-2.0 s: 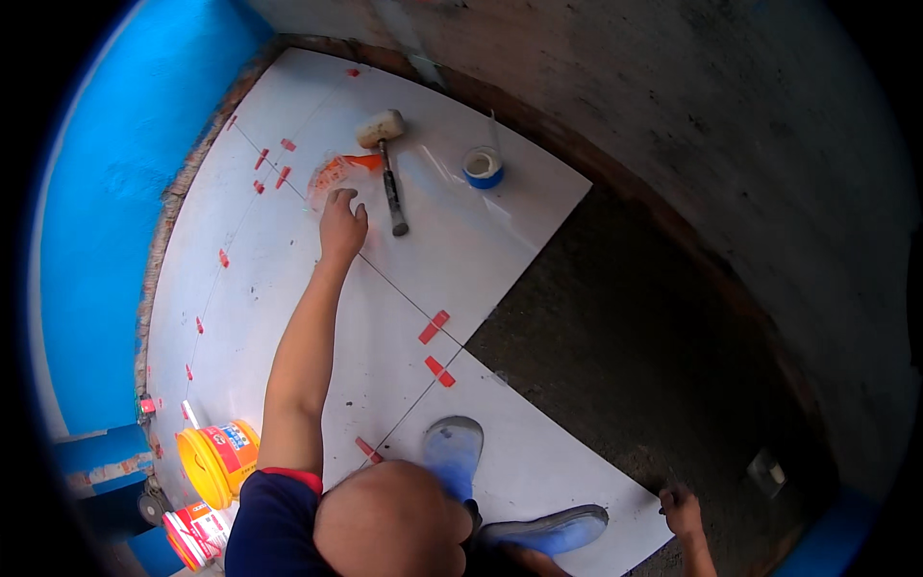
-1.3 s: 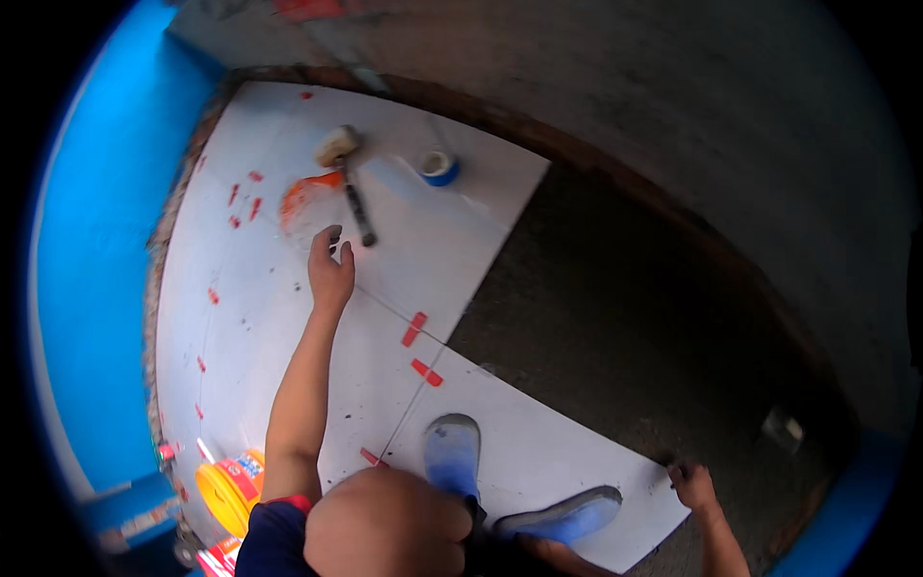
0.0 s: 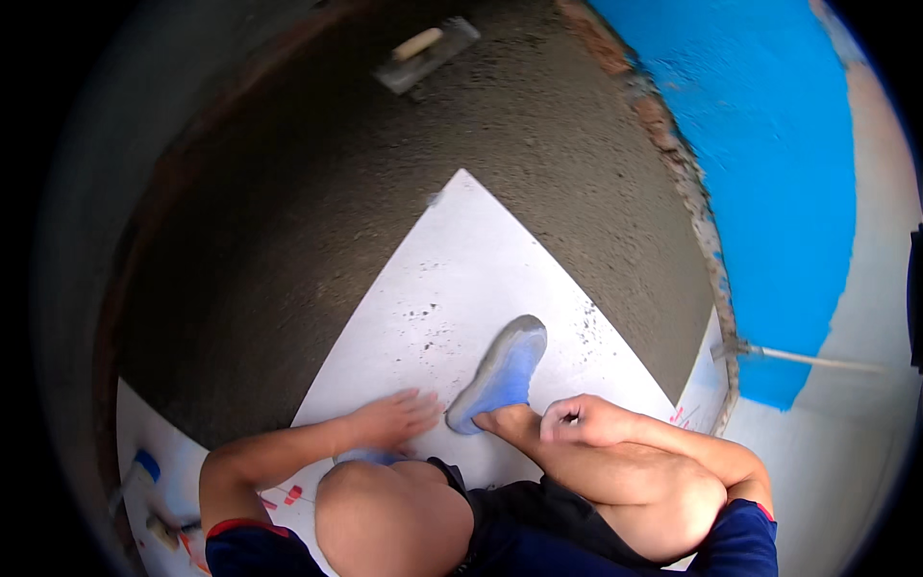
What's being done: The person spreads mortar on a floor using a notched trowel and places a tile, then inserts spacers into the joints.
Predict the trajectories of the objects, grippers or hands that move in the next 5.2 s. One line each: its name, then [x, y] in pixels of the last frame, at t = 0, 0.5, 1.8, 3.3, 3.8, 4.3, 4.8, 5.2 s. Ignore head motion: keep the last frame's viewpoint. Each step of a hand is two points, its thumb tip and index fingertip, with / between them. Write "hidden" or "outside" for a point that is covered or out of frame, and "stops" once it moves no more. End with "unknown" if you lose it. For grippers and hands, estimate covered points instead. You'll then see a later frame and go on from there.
clear plastic bag of spacers with orange top: [193, 548] [193, 548] hidden [202, 531] [230, 493] [317, 391] [536, 182] [580, 208]
left hand: [416, 443]/[442, 411] [452, 325]/[455, 295] [417, 251]/[378, 238] [218, 530]/[198, 544] [248, 439]/[226, 437] unknown
right hand: [551, 432]/[549, 438] [507, 430]/[497, 425] [559, 418]/[559, 390] [554, 366]/[547, 364] [589, 451]/[571, 446] [532, 335]/[532, 303] [507, 393]/[496, 385] [500, 294]/[498, 266]

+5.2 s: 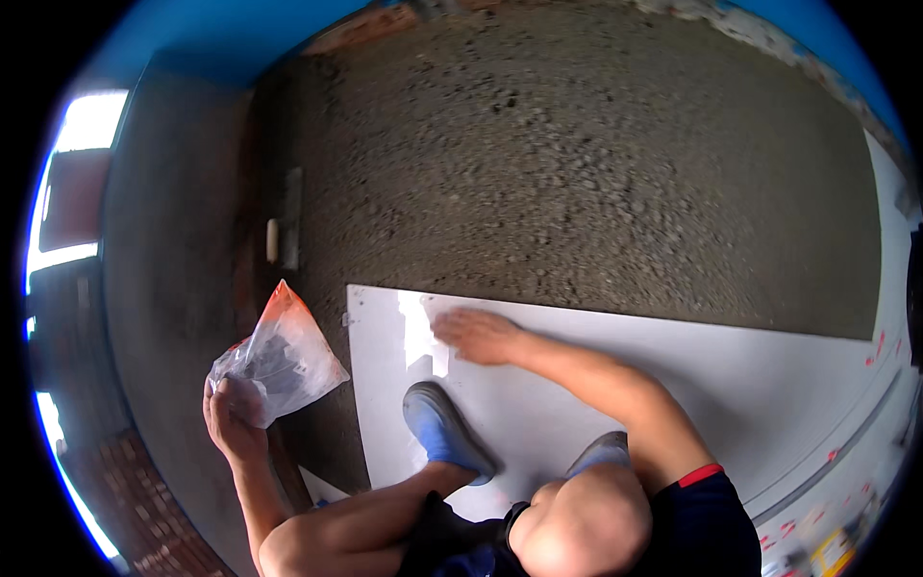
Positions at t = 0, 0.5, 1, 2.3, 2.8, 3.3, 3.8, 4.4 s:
clear plastic bag of spacers with orange top: [281, 361] [294, 442] [386, 412] [534, 409] [521, 403] [513, 406] [491, 404] [491, 404]
left hand: [220, 382]/[228, 361] [261, 462]/[268, 452] [356, 441]/[369, 424] [532, 413]/[543, 401] [516, 420]/[525, 409] [515, 394]/[533, 393] [473, 392]/[487, 392] [484, 330]/[518, 327]
right hand: [456, 357]/[438, 334] [379, 318]/[362, 295] [437, 424]/[429, 373] [576, 404]/[583, 394] [575, 366]/[581, 356] [586, 373]/[582, 369] [590, 378]/[585, 374] [505, 374]/[516, 333]

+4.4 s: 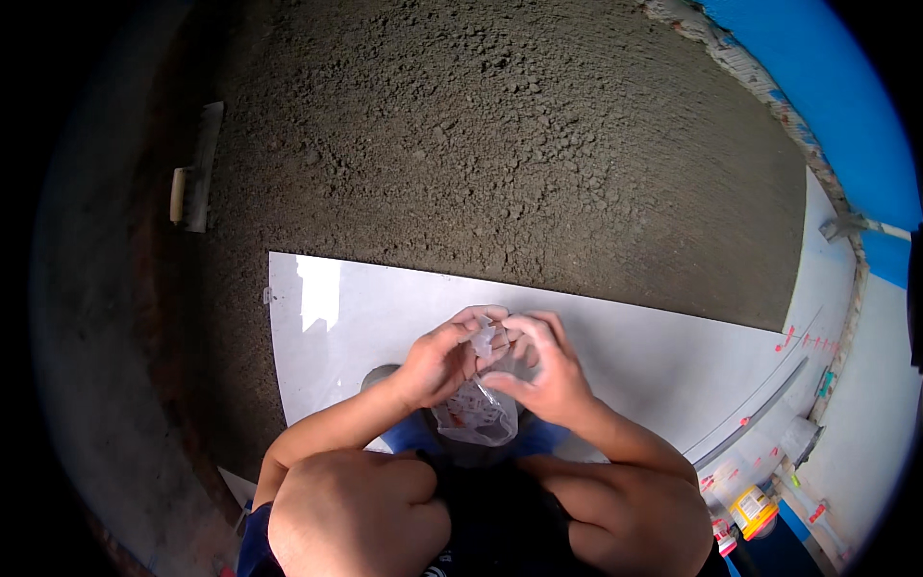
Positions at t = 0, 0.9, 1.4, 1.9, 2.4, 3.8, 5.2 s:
clear plastic tile spacer clip: hidden [333, 256] [299, 243] [313, 251] hidden hidden [307, 252]
clear plastic tile spacer clip: hidden [551, 352] [564, 357] [560, 355] [559, 356] [549, 356] [537, 286]
left hand: [472, 321]/[502, 315] [341, 260]/[342, 259] [294, 249]/[295, 240] [306, 254]/[311, 246] [297, 255]/[305, 248] [295, 262]/[305, 253] [441, 279]/[443, 283]
right hand: [497, 369]/[509, 324] [543, 361]/[545, 355] [559, 363]/[557, 359] [557, 363]/[555, 360] [556, 365]/[556, 361] [544, 365]/[547, 359] [538, 289]/[539, 282]

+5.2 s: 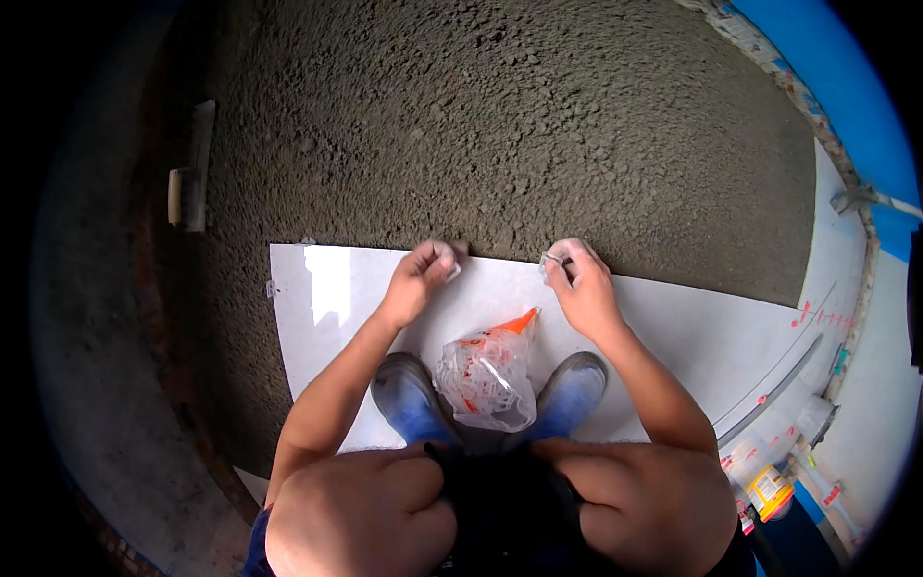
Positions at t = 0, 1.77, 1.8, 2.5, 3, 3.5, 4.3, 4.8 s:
clear plastic tile spacer clip: [549, 263] [519, 254] [519, 254] hidden hidden [519, 256] stops
clear plastic tile spacer clip: [453, 271] [447, 323] [447, 323] [452, 307] [450, 309] [510, 318] [679, 281] [671, 277]
left hand: [448, 261]/[451, 265] [450, 311]/[452, 318] [450, 311]/[453, 318] [451, 293]/[454, 299] [443, 290]/[449, 295] [499, 307]/[502, 330] [472, 416]/[483, 401] [470, 406]/[471, 384]
right hand: [550, 266]/[552, 259] [534, 263]/[524, 261] [533, 263]/[523, 261] [516, 269]/[516, 261] [516, 266]/[509, 259] [525, 340]/[515, 318] [676, 285]/[675, 278] [670, 287]/[665, 279]

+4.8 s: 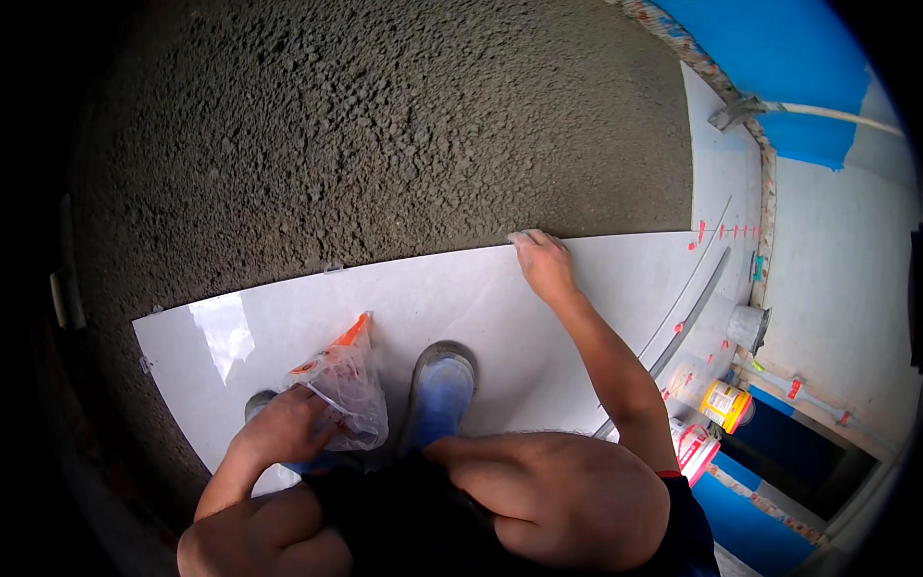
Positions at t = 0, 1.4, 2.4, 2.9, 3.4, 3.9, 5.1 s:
left hand: [333, 430]/[329, 408] [360, 393]/[370, 354] [356, 411]/[356, 381] [353, 405]/[355, 372] [349, 402]/[353, 380] [351, 403]/[354, 372] [350, 397]/[351, 361]
right hand: [522, 247]/[514, 239] [517, 244]/[505, 237] [347, 266]/[337, 253] [344, 265]/[334, 255] [342, 270]/[331, 257] [341, 265]/[338, 264] [507, 247]/[506, 241]

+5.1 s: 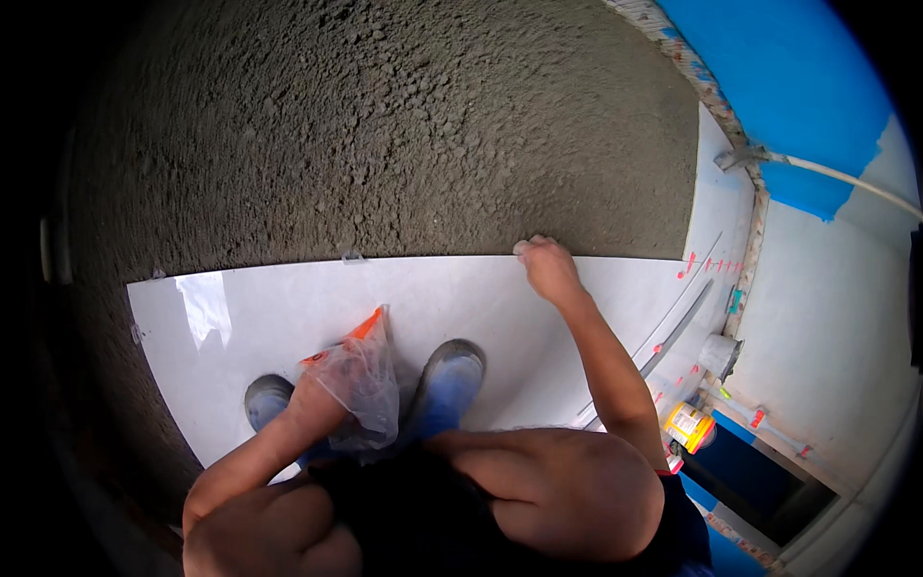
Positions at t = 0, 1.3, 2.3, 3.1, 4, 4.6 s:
clear plastic bag of spacers with orange top: [356, 385] [375, 365] [469, 342] [391, 370] [451, 375] [451, 375]
clear plastic tile spacer clip: hidden hidden hidden hidden [379, 425] [605, 315]
left hand: [359, 392]/[364, 356] [371, 403]/[371, 391] [523, 464]/[514, 467] [380, 389]/[367, 374] [383, 442]/[380, 442] [604, 320]/[600, 318]
right hand: [523, 261]/[522, 254] [562, 370]/[552, 372] [550, 348]/[542, 347] [577, 351]/[570, 348] [591, 341]/[581, 338] [611, 321]/[602, 309]

